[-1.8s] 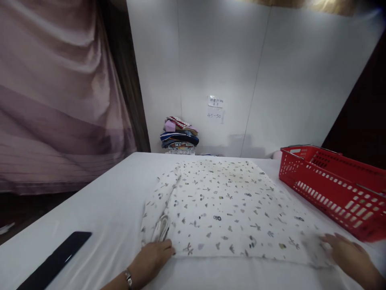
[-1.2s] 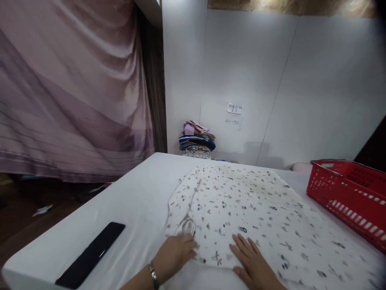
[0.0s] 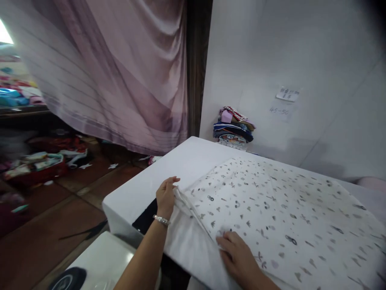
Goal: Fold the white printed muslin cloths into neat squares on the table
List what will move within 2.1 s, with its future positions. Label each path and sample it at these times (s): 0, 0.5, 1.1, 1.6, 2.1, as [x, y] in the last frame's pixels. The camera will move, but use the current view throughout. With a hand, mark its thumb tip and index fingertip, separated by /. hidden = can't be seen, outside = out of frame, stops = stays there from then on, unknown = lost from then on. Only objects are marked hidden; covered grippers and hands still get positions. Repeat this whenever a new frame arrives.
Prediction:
white printed muslin cloth: [279, 209] [273, 207] [264, 206] [265, 206] [267, 207]
left hand: [172, 177]/[176, 178] [178, 180]/[184, 183] [178, 204]/[178, 199] [179, 206]/[178, 208] [179, 203]/[179, 205]
right hand: [224, 251]/[215, 241] [184, 210]/[183, 208] [182, 208]/[183, 210] [186, 201]/[185, 207] [183, 207]/[181, 209]

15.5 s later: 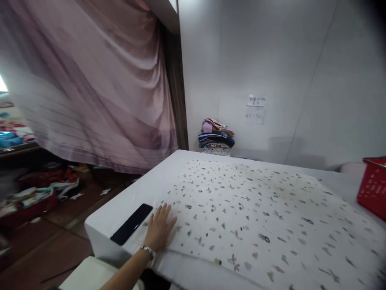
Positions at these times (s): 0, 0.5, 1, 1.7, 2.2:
white printed muslin cloth: [256, 206] [245, 198] [242, 200] [235, 201] [234, 198]
left hand: [175, 219]/[172, 208] [137, 236]/[139, 232] [142, 243]/[150, 238] [144, 243]/[147, 246] [136, 246]/[142, 245]

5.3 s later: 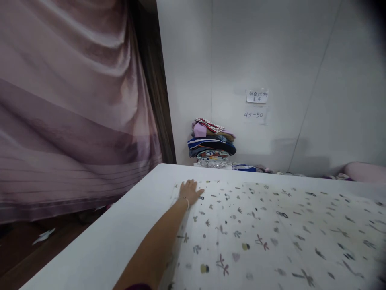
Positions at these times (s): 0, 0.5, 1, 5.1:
white printed muslin cloth: [280, 230] [285, 242] [295, 250] [273, 234]
left hand: [202, 188]/[198, 181] [200, 194]/[195, 185] [198, 221]/[192, 204] unknown

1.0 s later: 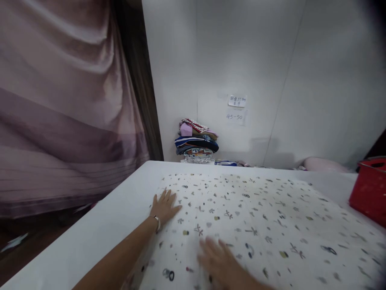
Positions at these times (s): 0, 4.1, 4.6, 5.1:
white printed muslin cloth: [250, 217] [238, 209] [232, 210] [251, 228]

